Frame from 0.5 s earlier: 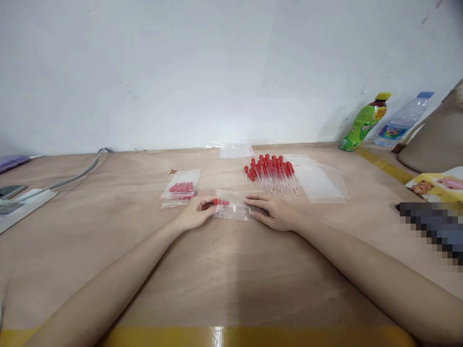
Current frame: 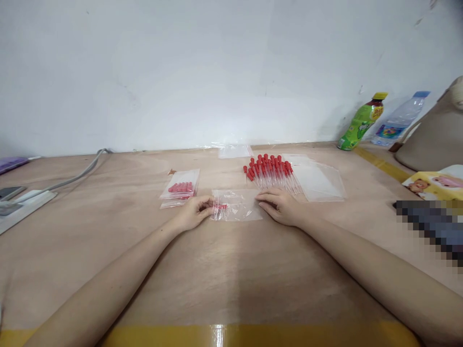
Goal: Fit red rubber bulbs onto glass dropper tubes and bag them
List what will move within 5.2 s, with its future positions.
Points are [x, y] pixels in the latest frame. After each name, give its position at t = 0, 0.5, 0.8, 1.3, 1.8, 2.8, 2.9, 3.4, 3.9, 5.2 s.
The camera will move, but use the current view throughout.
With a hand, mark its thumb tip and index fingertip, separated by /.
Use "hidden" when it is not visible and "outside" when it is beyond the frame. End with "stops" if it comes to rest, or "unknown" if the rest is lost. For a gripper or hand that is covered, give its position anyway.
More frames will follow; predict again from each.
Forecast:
glass dropper with red bulb: [246, 176] [246, 176] [246, 176] [246, 176] [239, 175] [188, 188] [192, 189] [224, 206] [232, 210] [234, 213]
left hand: [219, 209]/[220, 207] [221, 208]/[224, 205] [224, 208]/[232, 207] [220, 182]/[220, 181] [243, 181]/[241, 174] [184, 184]/[174, 181] [190, 185]/[178, 183] [216, 206]/[214, 201] [222, 211]/[222, 197] [214, 214]/[218, 195]
right hand: [262, 204]/[254, 201] [259, 210]/[253, 199] [258, 216]/[252, 201] [262, 219]/[253, 209] [262, 220]/[253, 209] [263, 219]/[253, 209] [263, 219]/[253, 209] [263, 220]/[253, 209] [263, 220]/[254, 209] [261, 213]/[256, 210]

